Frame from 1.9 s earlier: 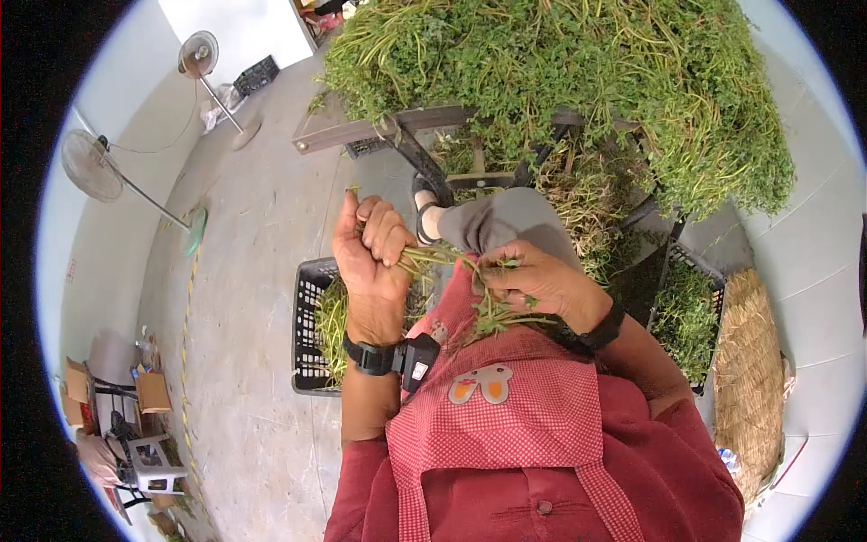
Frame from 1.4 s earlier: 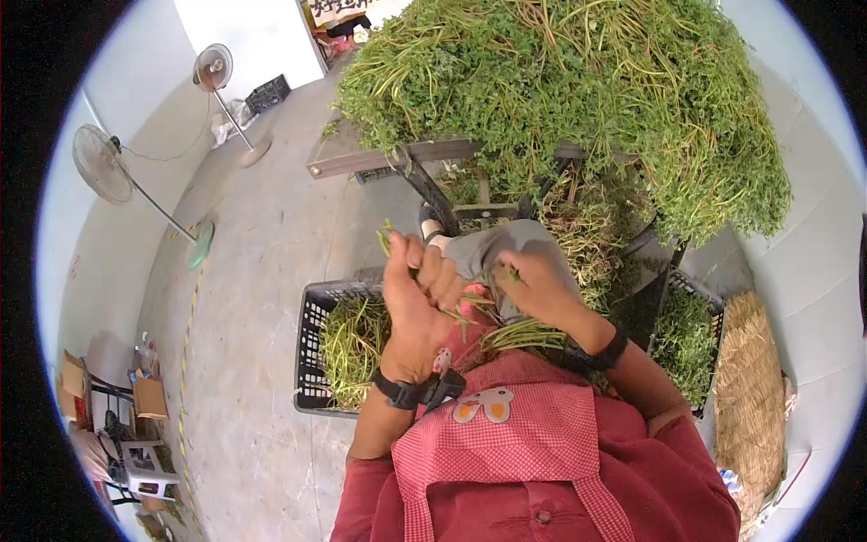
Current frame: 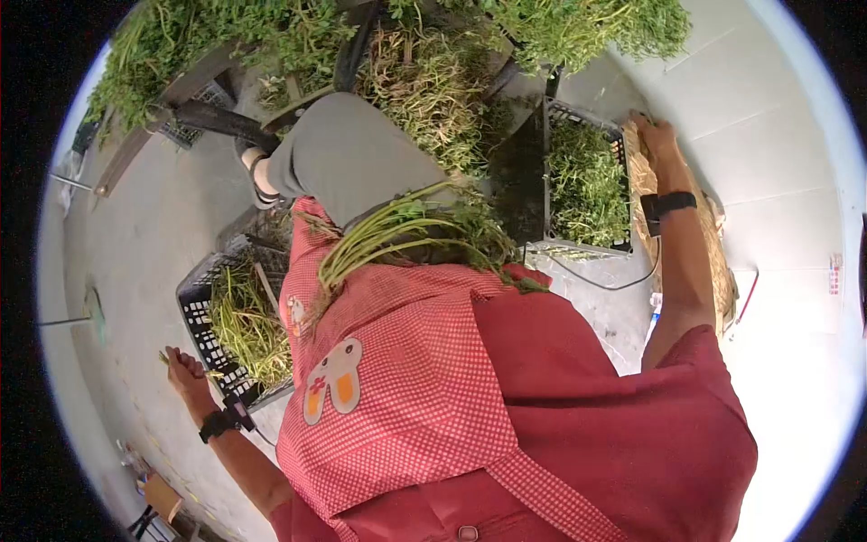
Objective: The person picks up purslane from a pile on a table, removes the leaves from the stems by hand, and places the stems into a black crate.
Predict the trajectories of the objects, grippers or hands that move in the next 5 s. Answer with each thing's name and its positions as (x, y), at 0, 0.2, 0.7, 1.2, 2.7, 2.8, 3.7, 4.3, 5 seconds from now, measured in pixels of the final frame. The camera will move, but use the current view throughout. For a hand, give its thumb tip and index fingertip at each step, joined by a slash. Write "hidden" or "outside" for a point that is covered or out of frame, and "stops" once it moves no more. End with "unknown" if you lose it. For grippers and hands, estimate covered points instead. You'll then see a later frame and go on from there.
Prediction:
leafy purslane bunch: (406, 228) (406, 228) (406, 228) (406, 228) (358, 201) (366, 197) (346, 165) (314, 181) (299, 234)
left hand: (166, 346)/(177, 353) (182, 341)/(189, 349) (180, 339)/(183, 338) (186, 335)/(170, 345) (255, 163)/(269, 161) (272, 165)/(284, 164) (213, 177)/(230, 185) (195, 203)/(215, 191) (207, 199)/(216, 196)
right hand: (630, 114)/(635, 120) (637, 135)/(651, 133) (471, 135)/(461, 109) (414, 238)/(385, 180) (283, 185)/(266, 145) (291, 166)/(285, 148) (279, 92)/(267, 102) (227, 115)/(216, 133) (193, 261)/(163, 256)

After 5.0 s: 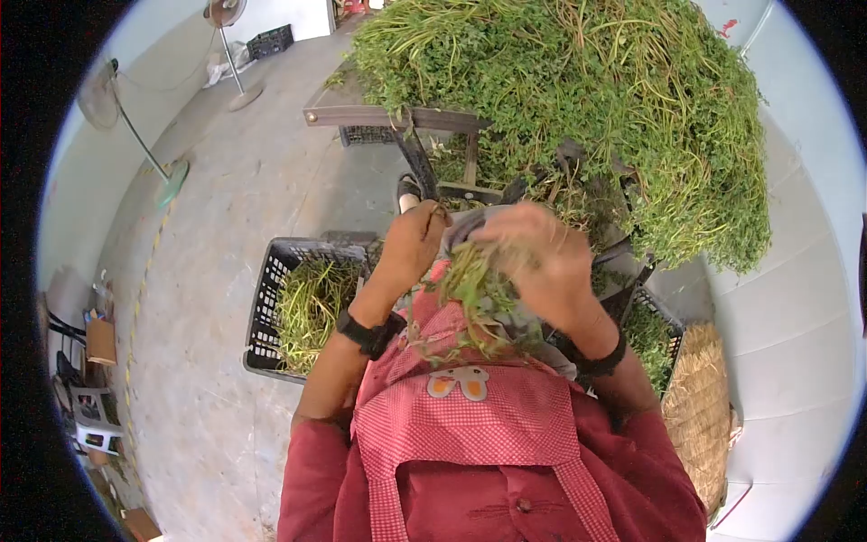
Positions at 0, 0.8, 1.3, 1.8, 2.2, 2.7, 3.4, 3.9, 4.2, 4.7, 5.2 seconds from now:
leafy purslane bunch: (480, 282) (493, 248) (489, 247) (487, 259) (486, 254) (497, 254) (488, 262) (480, 270) (489, 269) (478, 264) (479, 263)
left hand: (442, 215)/(444, 217) (488, 231)/(481, 226) (467, 222)/(481, 226) (473, 220)/(472, 224) (417, 194)/(423, 197) (442, 209)/(453, 209) (480, 216)/(487, 225) (481, 228)/(491, 230) (481, 226)/(485, 235) (458, 226)/(456, 232) (500, 244)/(499, 229)
right hand: (490, 250)/(482, 233) (508, 185)/(513, 190) (511, 193)/(512, 194) (489, 219)/(498, 208) (530, 174)/(521, 176) (545, 186)/(528, 166) (518, 188)/(523, 187) (504, 195)/(501, 208) (508, 197)/(513, 213) (489, 221)/(494, 220) (504, 195)/(509, 215)

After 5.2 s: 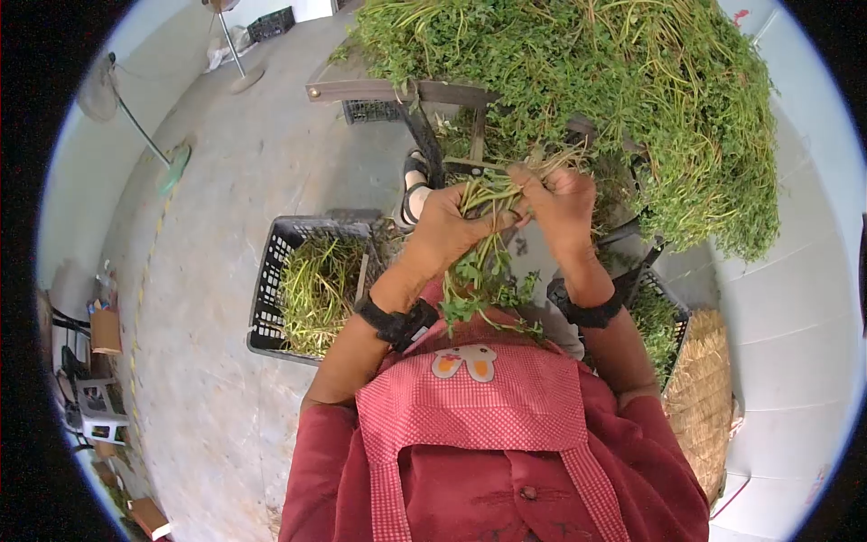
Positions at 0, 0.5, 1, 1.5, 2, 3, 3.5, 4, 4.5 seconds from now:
leafy purslane bunch: (488, 237) (499, 249) (514, 240) (485, 245) (488, 250) (485, 260) (472, 252) (479, 269) (472, 267)
left hand: (510, 217)/(509, 202) (503, 221)/(501, 208) (509, 240)/(497, 220) (455, 185)/(457, 208) (498, 210)/(491, 223) (503, 230)/(505, 236) (469, 208)/(476, 210) (508, 223)/(512, 224) (501, 221)/(505, 214)
right hand: (515, 166)/(520, 187) (512, 181)/(528, 204) (517, 180)/(508, 201) (521, 176)/(511, 179) (518, 188)/(513, 191) (527, 196)/(523, 190) (543, 229)/(542, 198) (527, 222)/(531, 200) (527, 227)/(526, 225)

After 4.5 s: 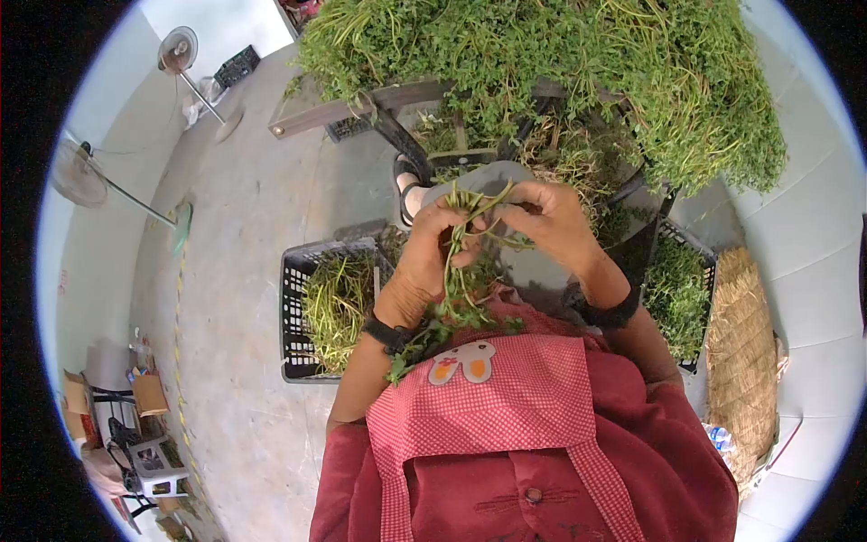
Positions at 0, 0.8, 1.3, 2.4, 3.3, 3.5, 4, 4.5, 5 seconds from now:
leafy purslane bunch: (455, 268) (470, 269) (476, 267) (469, 264) (466, 269) (460, 266) (468, 268) stops
left hand: (472, 215)/(476, 206) (503, 227)/(499, 217) (512, 243)/(508, 229) (480, 197)/(496, 196) (477, 205)/(487, 205) (449, 191)/(470, 188) (470, 195)/(483, 188) (452, 189)/(465, 187) (457, 193)/(465, 191)
right hand: (503, 214)/(503, 211) (575, 172)/(562, 165) (530, 229)/(510, 220) (503, 232)/(520, 234) (521, 171)/(527, 173) (561, 162)/(547, 172) (500, 221)/(492, 236) (540, 200)/(529, 208) (519, 235)/(502, 229)

